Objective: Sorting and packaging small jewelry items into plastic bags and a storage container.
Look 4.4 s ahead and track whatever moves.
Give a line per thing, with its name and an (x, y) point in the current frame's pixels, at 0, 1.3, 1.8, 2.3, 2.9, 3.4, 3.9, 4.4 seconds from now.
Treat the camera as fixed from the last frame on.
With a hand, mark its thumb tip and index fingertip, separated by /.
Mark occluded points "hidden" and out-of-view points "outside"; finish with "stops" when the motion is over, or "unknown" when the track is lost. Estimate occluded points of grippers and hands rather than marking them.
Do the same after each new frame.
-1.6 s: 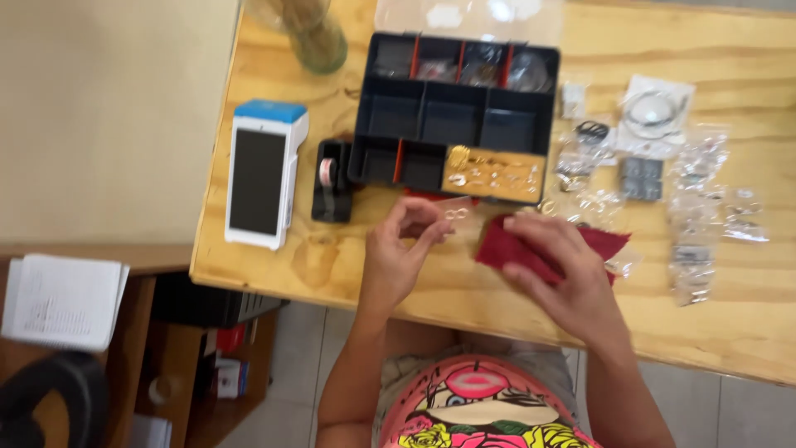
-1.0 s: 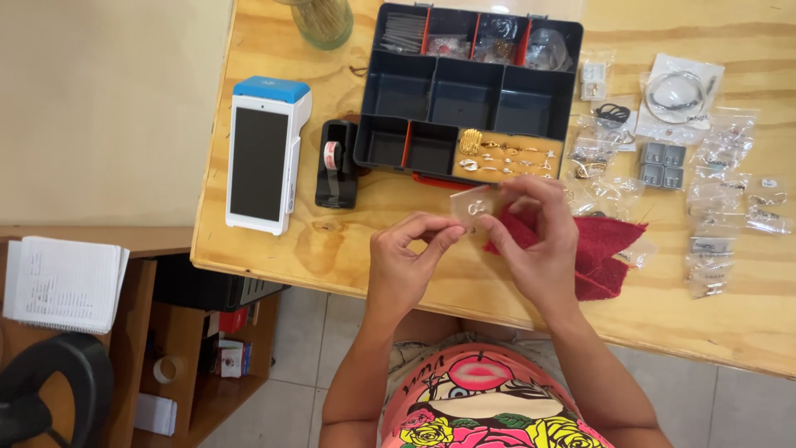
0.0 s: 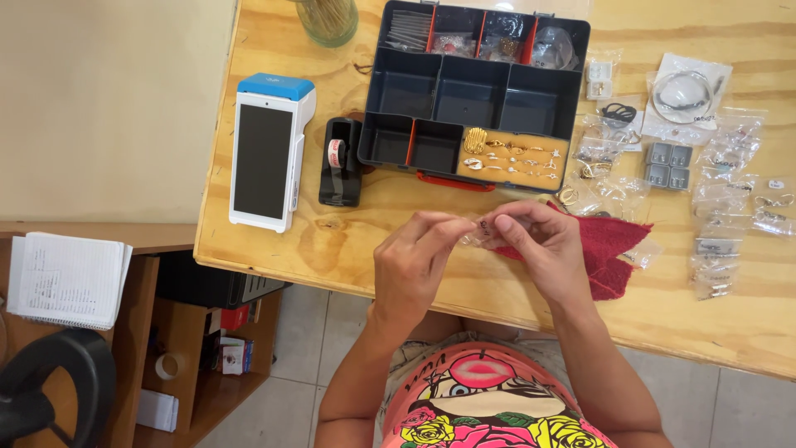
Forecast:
clear plastic bag for hoop earrings: (483, 231) (468, 217) (455, 209) (454, 203) (455, 187) (457, 191) (455, 189) (465, 180)
left hand: (462, 228)/(474, 226) (455, 217)/(447, 190) (448, 205)/(453, 186) (450, 203)/(450, 179) (443, 194)/(444, 180) (451, 199)/(437, 183) (450, 198)/(436, 179) (458, 198)/(457, 193)
right hand: (498, 219)/(491, 213) (490, 200)/(497, 189) (480, 216)/(480, 207) (479, 203)/(481, 194) (476, 189)/(475, 183) (471, 197)/(476, 189) (474, 196)/(473, 186) (474, 179)/(480, 174)

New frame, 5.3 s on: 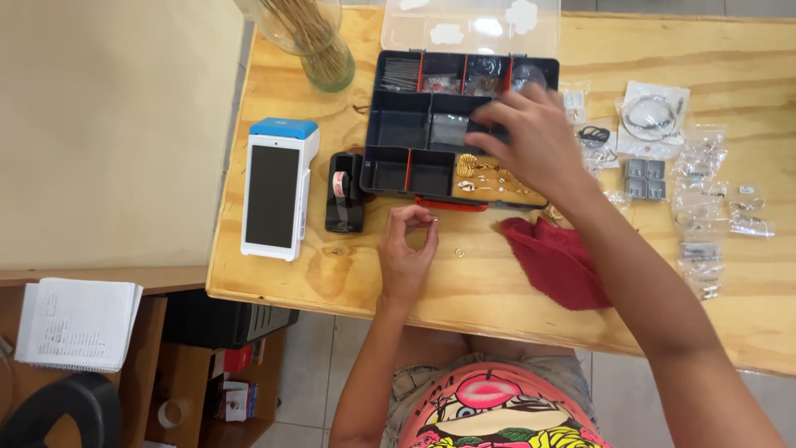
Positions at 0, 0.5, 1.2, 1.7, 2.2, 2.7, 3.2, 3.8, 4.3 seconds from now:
red cloth: (556, 263) (542, 242) (575, 288) (586, 308) (603, 258) (536, 269) (590, 216) (593, 245) (560, 253)
small silver hoop earring: hidden (466, 239) hidden hidden (506, 257) (473, 237) (447, 221) (437, 226) (437, 226)
left hand: (432, 225)/(425, 216) (464, 248)/(428, 227) (489, 250)/(457, 269) (509, 263)/(503, 248) (505, 257)/(506, 252) (479, 257)/(490, 252) (442, 229)/(447, 221) (459, 256)/(456, 245) (467, 262)/(464, 258)
right hand: (463, 150)/(476, 129) (534, 271)/(551, 238) (521, 265)/(519, 239) (536, 284)/(520, 269) (565, 253)/(554, 237) (511, 272)/(499, 262) (597, 224)/(592, 220) (602, 252)/(611, 248) (569, 264)/(573, 253)

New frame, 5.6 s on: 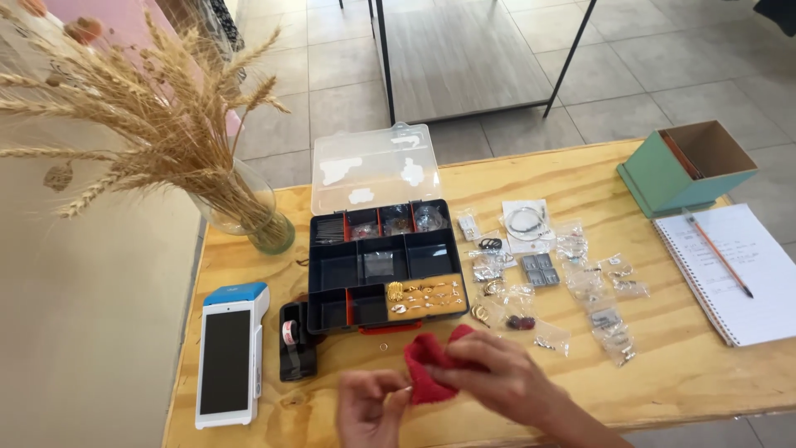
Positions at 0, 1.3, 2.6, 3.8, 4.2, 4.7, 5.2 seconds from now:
red cloth: (432, 366) (489, 332) (422, 355) stops
clear plastic bag for hoop earrings: (379, 263) (379, 263) (379, 263) hidden (366, 253) (380, 328) (385, 347)
small silver hoop earring: (408, 389) (420, 379) (432, 379) hidden (383, 359) hidden hidden
left hand: (404, 387)/(377, 395) (419, 376)/(412, 373) (428, 376)/(422, 378) (396, 364)/(383, 373) (385, 363)/(380, 366) (398, 341)/(368, 341) (399, 354)/(374, 346)
right hand: (449, 376)/(434, 372) (425, 381)/(426, 380) (437, 383)/(414, 379) (381, 261)/(374, 268) (375, 256)/(368, 251) (402, 321)/(405, 308) (405, 339)/(405, 339)

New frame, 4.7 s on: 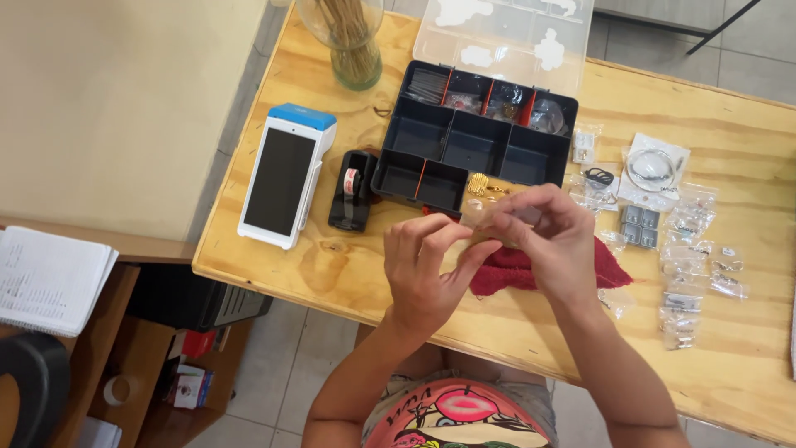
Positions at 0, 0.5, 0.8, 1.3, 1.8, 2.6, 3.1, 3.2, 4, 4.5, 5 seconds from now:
clear plastic bag for hoop earrings: (480, 220) (490, 244) (483, 250) (468, 230) (402, 216) (372, 221) (393, 228) (395, 229) (404, 233) (417, 221) (395, 215)
left hand: (497, 241)/(467, 230) (494, 256)/(476, 238) (454, 234)/(456, 233) (462, 245)/(458, 242) (418, 227)/(416, 222) (385, 234)/(379, 221) (397, 234)/(393, 232) (396, 234)/(393, 234) (409, 235)/(405, 229) (427, 242)/(423, 233) (399, 231)/(408, 219)
right hand: (494, 220)/(504, 208) (508, 244)/(504, 243) (517, 257)/(521, 255) (502, 229)/(509, 232) (450, 256)/(452, 242) (447, 262)/(439, 247) (449, 260)/(451, 248) (452, 262)/(452, 246) (449, 267)/(447, 256) (434, 231)/(427, 229) (435, 270)/(435, 248)

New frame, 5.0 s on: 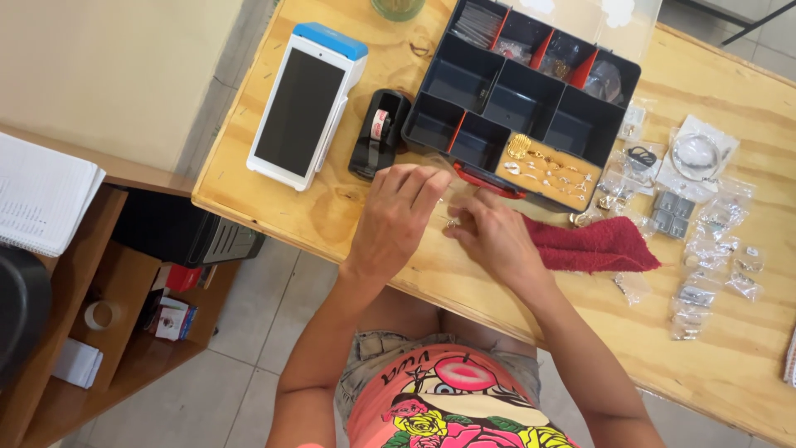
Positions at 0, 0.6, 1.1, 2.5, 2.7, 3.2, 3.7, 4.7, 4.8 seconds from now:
clear plastic bag for hoop earrings: (437, 169) (472, 174) (506, 227) (741, 316) (732, 315) stops
small silver hoop earring: (451, 221) (487, 184) (526, 215) (733, 315) (726, 317) stops
small silver hoop earring: hidden hidden (524, 215) (746, 321) (736, 319) stops
clear plastic bag for small studs: (631, 287) (631, 287) (631, 287) (631, 287) (631, 287) (631, 287) (631, 286) (497, 218) (492, 222)
left hand: (439, 188)/(449, 176) (474, 189)/(474, 181) (485, 224)/(499, 224) (518, 271)/(520, 265) (501, 260)/(504, 255) (491, 256)/(493, 253) (584, 276)/(595, 258) (494, 231)/(488, 221) (489, 226)/(483, 217)
right hand: (455, 236)/(458, 213) (482, 183)/(492, 179) (537, 187)/(476, 214) (768, 300)/(781, 302) (754, 286)/(779, 288) (629, 294)/(659, 284) (614, 303)/(651, 279) (483, 235)/(498, 224) (482, 231)/(494, 219)

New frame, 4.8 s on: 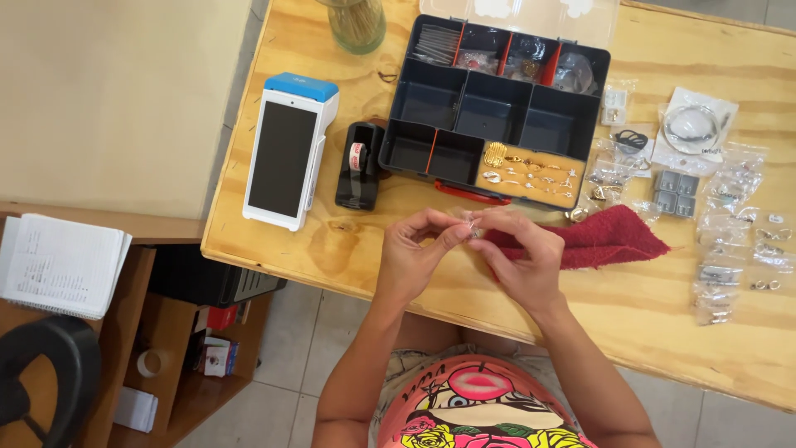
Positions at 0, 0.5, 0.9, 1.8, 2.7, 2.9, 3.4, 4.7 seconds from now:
red cloth: (593, 239) (593, 239) (593, 239) (593, 239) (593, 239) (593, 239) (593, 239) (672, 233)
clear plastic bag for small studs: (474, 225) (471, 212) (458, 213) (456, 214) (462, 208) (460, 212) (455, 222) (494, 117)
left hand: (472, 230)/(467, 222) (469, 227)/(459, 219) (452, 209)/(451, 204) (454, 210)/(454, 202) (464, 198)/(468, 198) (453, 199)/(464, 198) (453, 208)/(458, 204) (465, 234)/(469, 233)
right hand: (463, 236)/(472, 224) (479, 214)/(476, 208) (469, 218)/(474, 216) (466, 223)/(467, 217) (472, 218)/(477, 213) (477, 218)/(479, 211) (477, 221)/(477, 210) (670, 242)/(683, 233)

